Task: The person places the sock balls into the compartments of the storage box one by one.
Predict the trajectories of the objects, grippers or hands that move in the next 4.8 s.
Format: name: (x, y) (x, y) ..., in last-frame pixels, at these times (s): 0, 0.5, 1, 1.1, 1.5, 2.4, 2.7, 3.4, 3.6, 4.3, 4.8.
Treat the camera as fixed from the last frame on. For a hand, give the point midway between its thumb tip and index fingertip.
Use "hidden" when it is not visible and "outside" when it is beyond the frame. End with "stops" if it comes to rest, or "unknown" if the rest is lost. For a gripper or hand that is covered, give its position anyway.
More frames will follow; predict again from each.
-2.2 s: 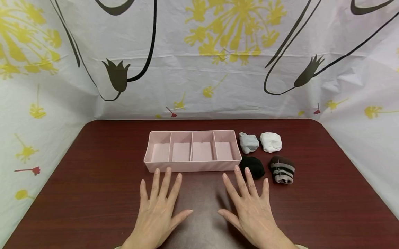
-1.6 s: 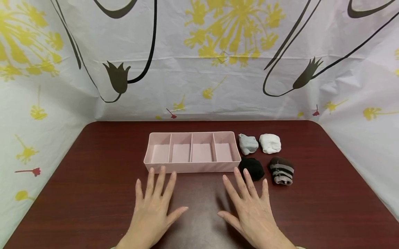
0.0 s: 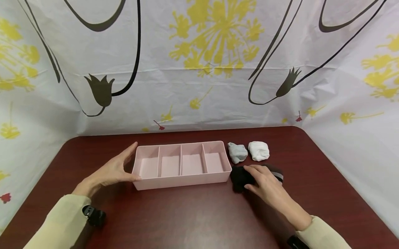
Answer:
black sock ball: (241, 178) (240, 177) (240, 178) (240, 178) (240, 178) (246, 169) (244, 157) (218, 153) (214, 157) (213, 163) (212, 164)
right hand: (249, 177) (246, 175) (245, 176) (245, 176) (245, 176) (251, 167) (250, 157) (222, 151) (219, 154) (216, 160) (217, 162)

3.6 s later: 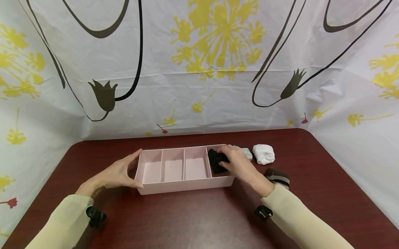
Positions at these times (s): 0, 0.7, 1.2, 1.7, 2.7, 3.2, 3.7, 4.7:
right hand: (222, 158) (220, 164) (220, 166) (218, 166) (284, 170) (284, 179) (281, 181) (279, 180)

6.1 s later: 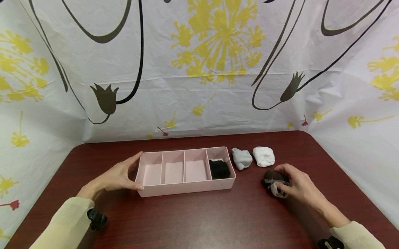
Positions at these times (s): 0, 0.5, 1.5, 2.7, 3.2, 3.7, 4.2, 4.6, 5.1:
brown striped sock ball: (276, 183) (256, 163) (195, 161) (193, 168) (193, 169) (197, 171) stops
right hand: (279, 178) (260, 160) (200, 155) (198, 168) (197, 170) (197, 166) (232, 155) (250, 152) (246, 153)

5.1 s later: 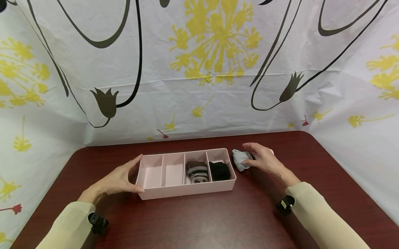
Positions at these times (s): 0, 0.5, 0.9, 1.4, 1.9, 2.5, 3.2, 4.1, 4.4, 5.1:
light gray sock ball: (242, 160) (242, 160) (242, 160) (242, 159) (244, 154) (220, 150) (184, 159) (169, 171) (169, 173) (169, 174)
right hand: (246, 154) (244, 157) (244, 159) (244, 158) (246, 154) (223, 151) (187, 159) (172, 172) (173, 174) (174, 175)

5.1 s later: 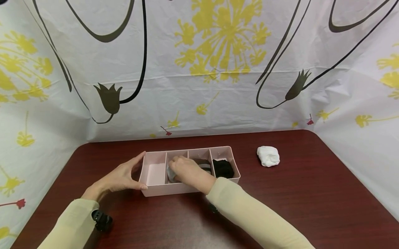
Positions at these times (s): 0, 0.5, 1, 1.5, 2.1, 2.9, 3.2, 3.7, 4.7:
right hand: (178, 173) (177, 173) (176, 174) (181, 169) (222, 160) (273, 152) stops

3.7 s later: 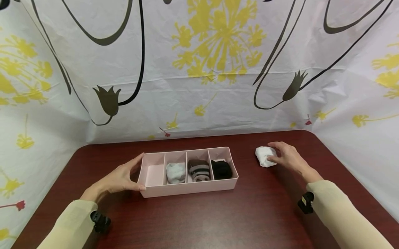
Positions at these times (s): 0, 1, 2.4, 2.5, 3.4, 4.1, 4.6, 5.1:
white sock ball: (266, 156) (265, 156) (218, 147) (214, 148) (165, 158) (152, 166) (148, 171) (148, 176)
right hand: (272, 152) (271, 153) (226, 145) (222, 145) (172, 154) (158, 161) (154, 166) (154, 170)

